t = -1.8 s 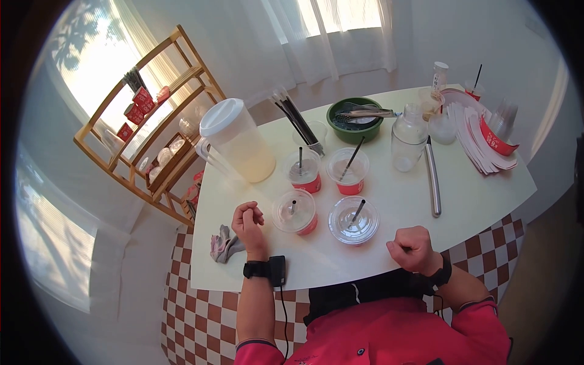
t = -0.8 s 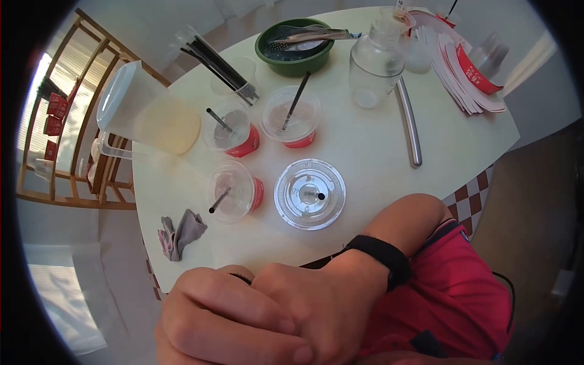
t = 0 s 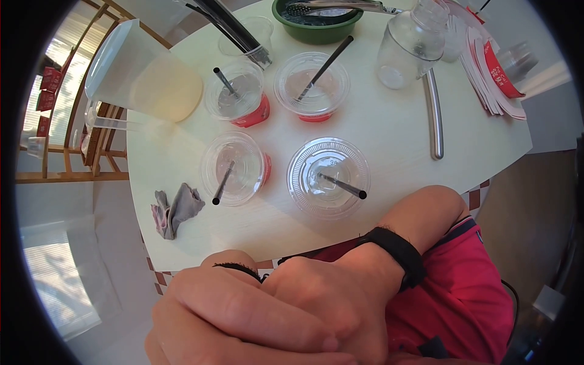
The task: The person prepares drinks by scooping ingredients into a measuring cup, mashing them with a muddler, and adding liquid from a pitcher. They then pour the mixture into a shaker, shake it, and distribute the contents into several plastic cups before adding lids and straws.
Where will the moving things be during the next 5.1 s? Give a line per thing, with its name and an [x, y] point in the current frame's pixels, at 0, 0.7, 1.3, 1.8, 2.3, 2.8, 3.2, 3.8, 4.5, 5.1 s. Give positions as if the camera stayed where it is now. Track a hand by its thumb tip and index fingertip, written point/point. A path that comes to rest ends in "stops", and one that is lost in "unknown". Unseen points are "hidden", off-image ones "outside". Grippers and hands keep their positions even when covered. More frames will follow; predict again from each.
black straw: [343, 185] [343, 185] [343, 185] [343, 185] [343, 185] [343, 185] [343, 185] [343, 185] [470, 92] [413, 36]
black straw: [326, 68] [326, 68] [326, 68] [326, 68] [326, 68] [326, 68] [326, 68] [326, 68] [326, 68] [345, 33]
left hand: [227, 355]/[215, 345] outside/[221, 346] outside/[215, 356] outside/[217, 349] outside/[222, 347] outside/[215, 352] [214, 350]/[217, 335] outside [328, 229]/[318, 202] [361, 157]/[322, 108]
right hand: [298, 362]/[316, 359] outside/[318, 351] outside/[311, 346] outside/[309, 344] outside/[304, 343] outside/[299, 347] outside/[302, 352] outside/[413, 354] [553, 76]/[511, 60] outside

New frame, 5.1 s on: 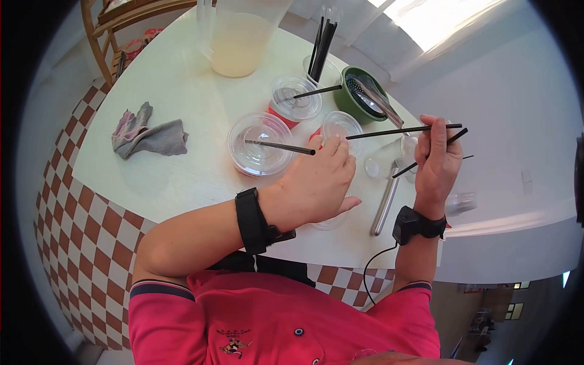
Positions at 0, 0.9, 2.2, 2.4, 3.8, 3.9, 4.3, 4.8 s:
black straw: [431, 153] [431, 106] [357, 35] [334, 52] hidden hidden hidden hidden
black straw: [403, 131] [433, 102] [359, 36] [336, 53] hidden hidden hidden hidden
black straw: [316, 92] [396, 98] [354, 35] [332, 51] hidden hidden hidden hidden
black straw: [280, 147] [280, 147] [356, 36] [334, 53] hidden hidden hidden hidden
clear plastic cup: [327, 217] [327, 217] [327, 217] [327, 217] [330, 205] [333, 205] [369, 181] [321, 201]
clear plastic lid: [330, 214] [330, 214] [330, 214] [330, 214] [340, 201] [343, 200] [380, 169] [337, 200]
red paper cup sleeve: hidden [295, 203] [295, 203] [295, 203] [328, 218] [330, 216] [366, 222] [433, 208]
left hand: [353, 198]/[348, 156] [276, 104]/[285, 99] [225, 170]/[240, 136] [229, 183]/[239, 139] [326, 225]/[362, 186] [333, 226]/[367, 186] [384, 208]/[394, 138] [327, 221]/[358, 189]
right hand: [440, 118]/[422, 119] [433, 64]/[413, 73] [353, 8]/[354, 28] [321, 38]/[330, 50] [327, 228]/[368, 176] [330, 229]/[369, 176] [368, 243]/[397, 197] [428, 207]/[448, 209]

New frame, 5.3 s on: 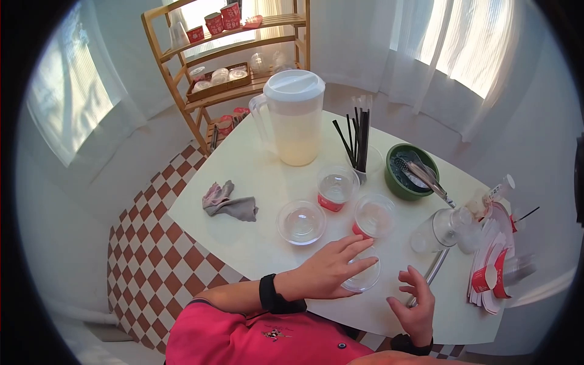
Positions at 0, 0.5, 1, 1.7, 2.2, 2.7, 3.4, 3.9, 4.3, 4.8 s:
clear plastic cup: [302, 224] [302, 224] [302, 224] [302, 224] [302, 224] [302, 224] [307, 227] [310, 229] [313, 229] [300, 194]
clear plastic lid: [360, 271] [356, 269] [360, 269] [304, 221] [309, 221] [307, 226] [293, 220] [296, 220] [286, 205] [234, 196]
clear plastic lid: [301, 223] [301, 223] [301, 223] [301, 223] [301, 223] [301, 223] [301, 223] [304, 223] [296, 208] [241, 197]
left hand: [358, 288]/[377, 259] [352, 291]/[374, 259] [357, 289]/[371, 252] [305, 244]/[312, 205] [315, 242]/[326, 210] [310, 247]/[319, 218] [306, 244]/[308, 211] [310, 240]/[309, 208] [302, 217]/[298, 189] [243, 202]/[240, 178]
right hand: [388, 302]/[414, 265] [339, 291]/[375, 244] [341, 290]/[363, 256] [343, 289]/[366, 253] [342, 290]/[372, 250] [368, 306]/[389, 259] [306, 246]/[310, 197] [305, 247]/[312, 193] [304, 249]/[309, 194] [302, 222]/[299, 179]

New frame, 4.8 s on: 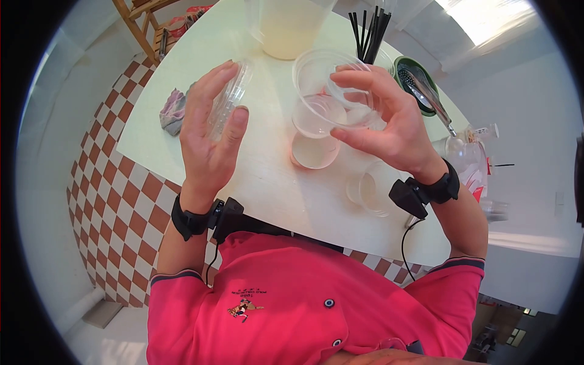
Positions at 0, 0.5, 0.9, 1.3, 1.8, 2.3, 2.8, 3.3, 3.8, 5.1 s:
clear plastic cup: [330, 96] [260, 101] [268, 96] stops
clear plastic cup: [388, 129] [388, 129] [388, 129] [388, 129] [388, 129] [388, 129] [388, 129] [392, 135] [409, 135] [405, 133]
clear plastic lid: [228, 100] [222, 149] [226, 151] [228, 155] [233, 145] [237, 155] [406, 128] [403, 133] [418, 129] [408, 128]
clear plastic lid: [232, 101] [225, 150] [229, 152] [228, 157] [230, 147] [237, 156] [404, 129] [401, 133] [415, 129] [405, 128]
clear plastic lid: [391, 127] [391, 127] [391, 127] [391, 127] [391, 127] [391, 127] [391, 127] [392, 131] [406, 126] [397, 125]
red paper cup sleeve: [315, 149] [315, 149] [315, 149] [319, 129] [494, 204] [474, 188] stops
red paper cup sleeve: [368, 146] [368, 146] [368, 146] [368, 146] [368, 146] [368, 146] [368, 146] [376, 148] [376, 144] [458, 205]
left hand: [246, 108]/[233, 71] [238, 159]/[224, 127] [242, 160]/[228, 128] [236, 161]/[226, 128] [241, 154]/[230, 124] [252, 168]/[235, 132] [402, 146]/[421, 122] [392, 159]/[414, 128] [407, 148]/[430, 121] [394, 147]/[425, 126]
right hand: [337, 137]/[335, 75] [272, 129]/[272, 93] [296, 149]/[288, 102] [344, 161]/[351, 163] [491, 214]/[492, 212] [479, 199]/[484, 196] [433, 210]/[437, 196] [380, 168]/[394, 137] [377, 153]/[390, 128] [417, 210]/[424, 191]

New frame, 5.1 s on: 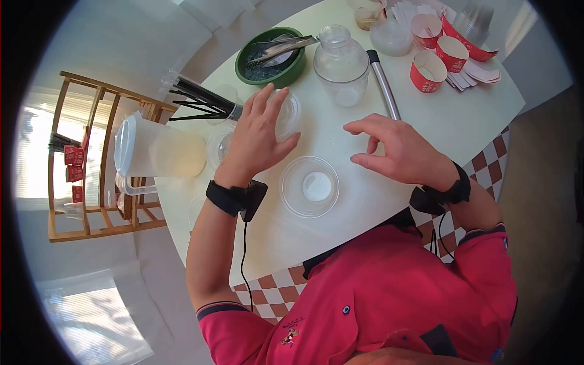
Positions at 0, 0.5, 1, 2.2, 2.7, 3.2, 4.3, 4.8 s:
clear plastic cup: [285, 116] [296, 125] [290, 124] stops
clear plastic cup: [223, 146] [223, 146] [223, 146] [223, 146] [223, 146] [243, 153] [240, 161] [217, 210]
clear plastic lid: [277, 113] [288, 122] [246, 120] [227, 144] [229, 145] [238, 150] [242, 154] [221, 202]
clear plastic lid: [278, 114] [289, 123] [248, 121] [228, 144] [230, 146] [239, 150] [243, 155] [221, 202]
clear plastic lid: [280, 115] [291, 123] [251, 120] [230, 144] [233, 145] [241, 149] [249, 150] [230, 194]
clear plastic lid: [221, 144] [221, 144] [221, 144] [221, 144] [221, 144] [240, 152] [241, 159] [218, 208]
left hand: [293, 135]/[285, 90] [299, 140]/[294, 95] [266, 135]/[245, 94] [251, 158]/[216, 130] [251, 161]/[218, 124] [254, 165]/[235, 126] [256, 171]/[236, 133] [236, 217]/[210, 177]
right hand: [359, 160]/[351, 132] [295, 145]/[296, 110] [294, 151]/[297, 109] [295, 150]/[297, 109] [294, 150]/[297, 109] [294, 150]/[297, 108] [322, 143]/[318, 99] [298, 270]/[258, 228]

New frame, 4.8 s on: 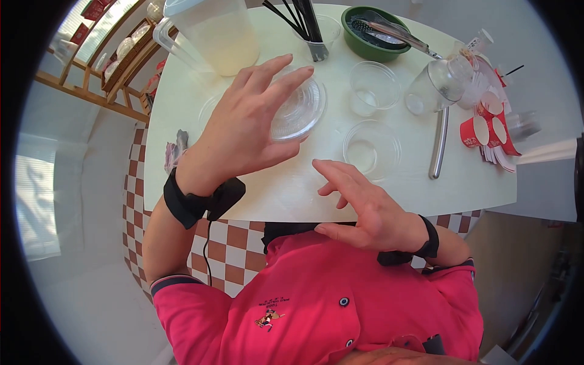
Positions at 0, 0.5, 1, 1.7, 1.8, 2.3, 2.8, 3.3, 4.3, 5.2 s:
clear plastic cup: [292, 110] [280, 170] [282, 170] [266, 144] [260, 132] [294, 148] [290, 150] [292, 144] [281, 161] [290, 159]
clear plastic lid: [292, 106] [277, 165] [278, 165] [245, 139] [241, 127] [287, 144] [282, 146] [285, 141] [275, 159] [263, 151]
clear plastic lid: [292, 107] [277, 166] [279, 166] [247, 139] [244, 127] [288, 145] [283, 146] [286, 142] [276, 159] [265, 152]
clear plastic lid: [292, 108] [278, 167] [281, 166] [250, 140] [246, 128] [289, 146] [284, 148] [287, 143] [277, 160] [266, 152]
clear plastic lid: [292, 109] [279, 168] [282, 167] [253, 140] [250, 129] [291, 147] [286, 148] [289, 143] [279, 160] [270, 152]
red paper cup sleeve: hidden [293, 187] [294, 184] [286, 180] [286, 188] [486, 163] [496, 115] [463, 113] stops
left hand: [291, 134]/[309, 72] [279, 192]/[292, 135] [291, 195]/[295, 138] [266, 176]/[267, 98] [258, 165]/[261, 84] [289, 170]/[304, 115] [288, 172]/[296, 119] [292, 166]/[299, 114] [291, 185]/[289, 132] [286, 174]/[267, 116]
right hand: [326, 228]/[320, 159] [273, 195]/[282, 140] [281, 196]/[286, 144] [286, 202]/[293, 145] [292, 215]/[296, 154] [476, 175]/[509, 151] [490, 116]/[512, 114] [486, 114]/[500, 109] [313, 223]/[321, 149] [282, 184]/[289, 135]

